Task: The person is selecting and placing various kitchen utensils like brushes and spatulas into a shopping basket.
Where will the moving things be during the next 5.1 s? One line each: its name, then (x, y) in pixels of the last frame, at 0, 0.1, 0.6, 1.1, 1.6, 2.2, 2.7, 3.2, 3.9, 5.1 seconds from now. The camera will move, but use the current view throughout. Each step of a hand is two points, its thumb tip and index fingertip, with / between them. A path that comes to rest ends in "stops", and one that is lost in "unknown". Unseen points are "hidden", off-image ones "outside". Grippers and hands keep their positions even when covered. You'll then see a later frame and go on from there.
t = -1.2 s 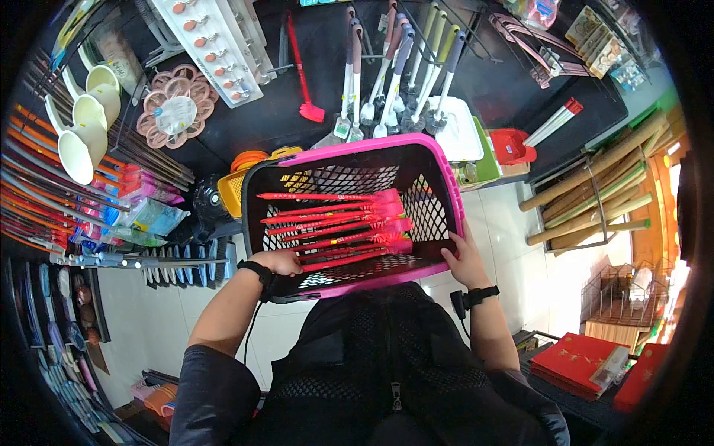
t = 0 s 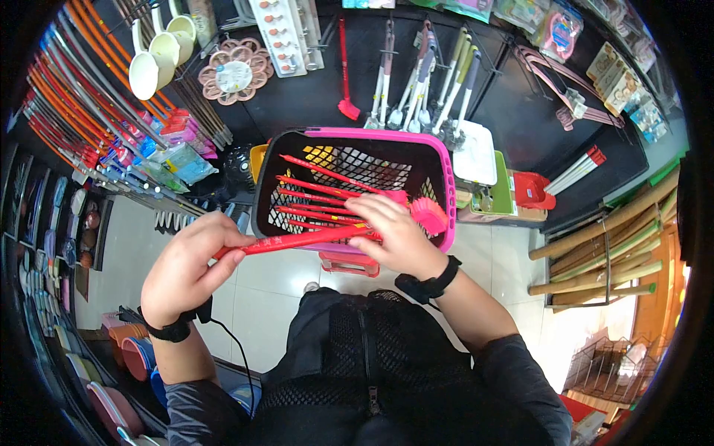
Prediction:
red long-handled brush with pink bristles: (332, 234) (324, 242) (269, 161) (262, 86) (322, 99) (348, 97) (343, 88) (348, 114) (340, 97) (340, 97)
left hand: (240, 254)/(246, 242) (226, 264)/(233, 252) (134, 252)/(121, 205) (129, 267)/(123, 243) (137, 238)/(135, 220) (154, 203)/(156, 186) (158, 192)/(163, 180) (150, 191)/(155, 181) (167, 191)/(173, 178) (165, 167)/(171, 153)
right hand: (357, 242)/(354, 206) (335, 250)/(324, 214) (262, 183)/(256, 153) (244, 112)/(249, 91) (304, 101)/(309, 94) (334, 96)/(340, 93) (337, 74)/(344, 75) (354, 74)/(362, 74) (367, 138)/(369, 135) (334, 183)/(338, 178)

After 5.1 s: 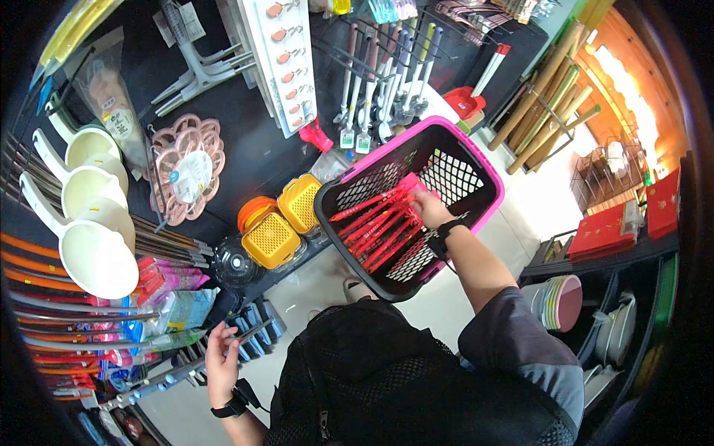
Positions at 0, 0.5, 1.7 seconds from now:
red long-handled brush with pink bristles: (388, 209) (459, 179) (343, 142)
right hand: (413, 205)/(410, 199) (471, 176)/(473, 165) (359, 136)/(357, 122)

